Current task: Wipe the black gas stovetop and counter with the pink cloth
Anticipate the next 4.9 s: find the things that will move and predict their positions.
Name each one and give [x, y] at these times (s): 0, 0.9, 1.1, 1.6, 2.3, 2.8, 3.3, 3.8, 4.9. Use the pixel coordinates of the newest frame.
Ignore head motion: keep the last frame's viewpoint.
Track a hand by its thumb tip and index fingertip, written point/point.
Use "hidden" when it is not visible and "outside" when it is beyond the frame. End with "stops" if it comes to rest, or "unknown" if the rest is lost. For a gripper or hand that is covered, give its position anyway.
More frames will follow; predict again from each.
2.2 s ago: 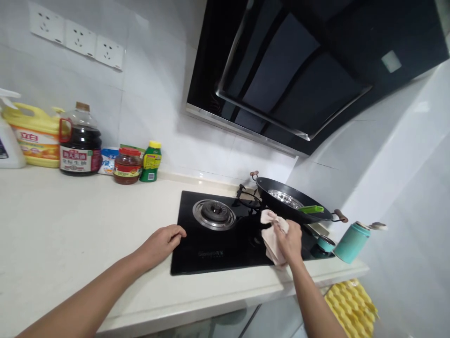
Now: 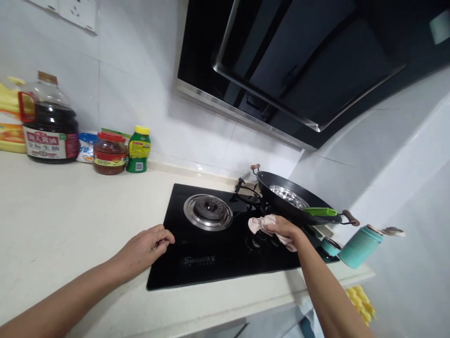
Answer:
pink cloth: [271, 228] [225, 234] [229, 246] [298, 261] [280, 272] [189, 288] [217, 258] [212, 254] [191, 275]
left hand: [167, 242]/[172, 246] [167, 242]/[170, 246] [165, 242]/[168, 245] [166, 243]/[170, 246] [168, 246]/[173, 247] [168, 238]/[170, 240] [164, 236]/[166, 240] [164, 238]/[167, 242] [149, 222]/[150, 232]
right hand: [266, 228]/[264, 223] [226, 243]/[225, 232] [234, 258]/[233, 247] [298, 263]/[297, 252] [274, 270]/[268, 259] [181, 274]/[182, 263] [238, 235]/[235, 227] [211, 252]/[211, 242] [181, 284]/[186, 259]

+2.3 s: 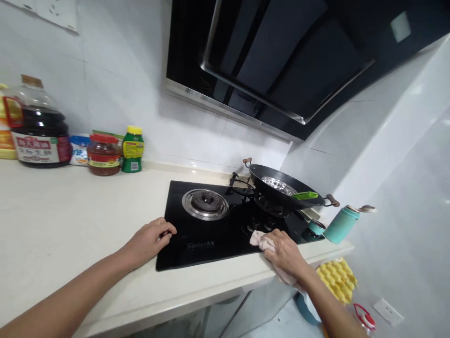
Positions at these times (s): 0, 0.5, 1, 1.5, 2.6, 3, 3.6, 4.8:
pink cloth: [271, 250] [193, 267] [216, 243] [210, 239] [193, 257] [189, 237] [160, 191] [85, 237]
left hand: [170, 235]/[175, 236] [170, 228]/[172, 230] [166, 226]/[168, 230] [166, 228]/[169, 232] [152, 215]/[152, 223] [116, 232]/[122, 227] [94, 242]/[100, 233] [71, 224]/[80, 220]
right hand: [266, 249]/[262, 241] [184, 256]/[184, 247] [233, 221]/[231, 215] [210, 237]/[209, 229] [185, 265]/[188, 244] [183, 250]/[186, 231] [159, 192]/[164, 184] unknown

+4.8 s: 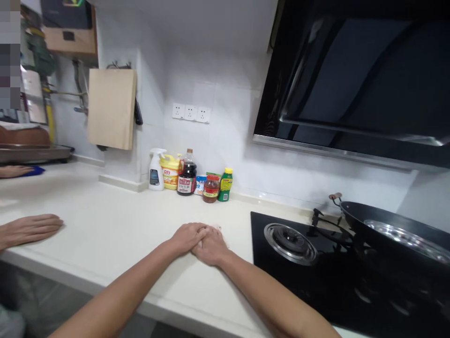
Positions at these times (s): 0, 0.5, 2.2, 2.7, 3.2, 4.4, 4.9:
pink cloth: [211, 240] [235, 319] hidden outside outside [166, 313] [170, 330]
left hand: [207, 229]/[208, 228] [237, 296]/[235, 274] unknown

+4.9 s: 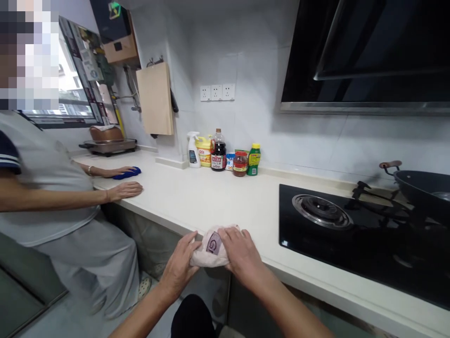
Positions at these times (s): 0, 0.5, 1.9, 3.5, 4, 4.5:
pink cloth: [213, 249] [285, 304] [327, 264] [264, 191] [228, 192] [239, 217]
left hand: [192, 260]/[202, 246] [262, 299]/[269, 307] [364, 274]/[350, 246] [276, 184]/[271, 181] [239, 185]/[232, 181] [256, 215]/[250, 204]
right hand: [226, 260]/[218, 231] [299, 336]/[287, 292] [363, 255]/[349, 245] unknown

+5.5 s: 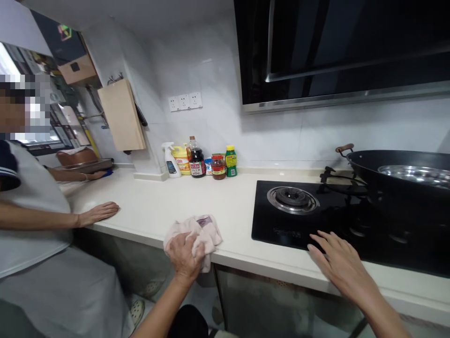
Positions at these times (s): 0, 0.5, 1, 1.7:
pink cloth: [193, 240] [268, 257] [277, 260] [317, 265]
left hand: [200, 242]/[198, 235] [293, 282]/[284, 258] [233, 245]/[239, 233] [242, 231]/[239, 228]
right hand: [311, 249]/[312, 237] [297, 260]/[288, 245] [253, 296]/[253, 248] [310, 274]/[301, 263]

